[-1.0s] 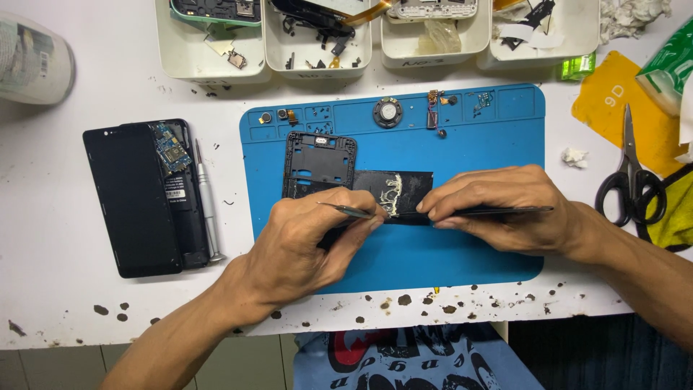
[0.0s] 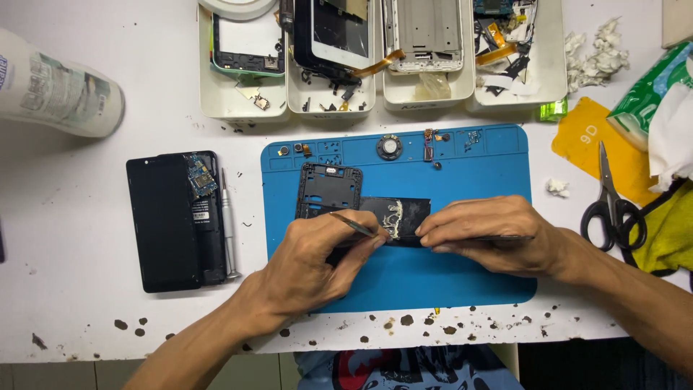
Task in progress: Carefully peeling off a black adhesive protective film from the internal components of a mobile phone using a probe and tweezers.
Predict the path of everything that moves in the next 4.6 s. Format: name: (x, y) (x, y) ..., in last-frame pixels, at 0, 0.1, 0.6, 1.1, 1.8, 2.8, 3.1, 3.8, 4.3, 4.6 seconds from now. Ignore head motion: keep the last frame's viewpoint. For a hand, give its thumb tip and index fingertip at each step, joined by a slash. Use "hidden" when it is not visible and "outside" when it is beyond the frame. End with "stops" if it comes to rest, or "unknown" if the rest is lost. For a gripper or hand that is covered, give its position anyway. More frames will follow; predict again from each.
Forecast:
thin metal probe: (355, 225) (356, 226) (353, 229) (356, 229) (355, 229) (352, 228) (353, 229) (351, 227) (352, 231) (342, 233)
right hand: (436, 241)/(423, 245) (436, 240)/(423, 244) (437, 244)/(423, 246) (439, 253)/(425, 246) (444, 255)/(423, 247) (441, 254)/(427, 239) (438, 253)/(424, 241) (442, 253)/(428, 236) (439, 256)/(419, 247) (433, 255)/(421, 238)

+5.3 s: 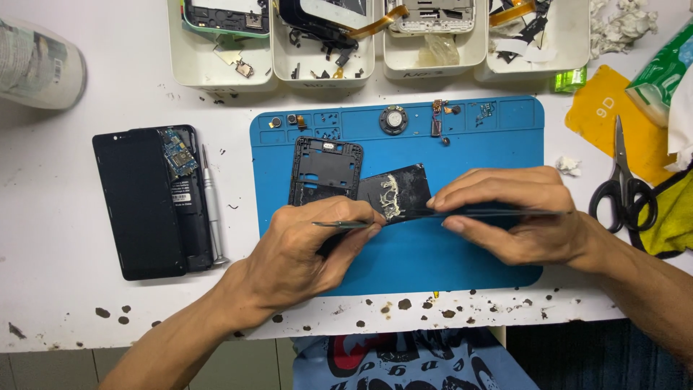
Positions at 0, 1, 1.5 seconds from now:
right hand: (443, 225)/(438, 207) (442, 225)/(434, 210) (434, 235)/(422, 217)

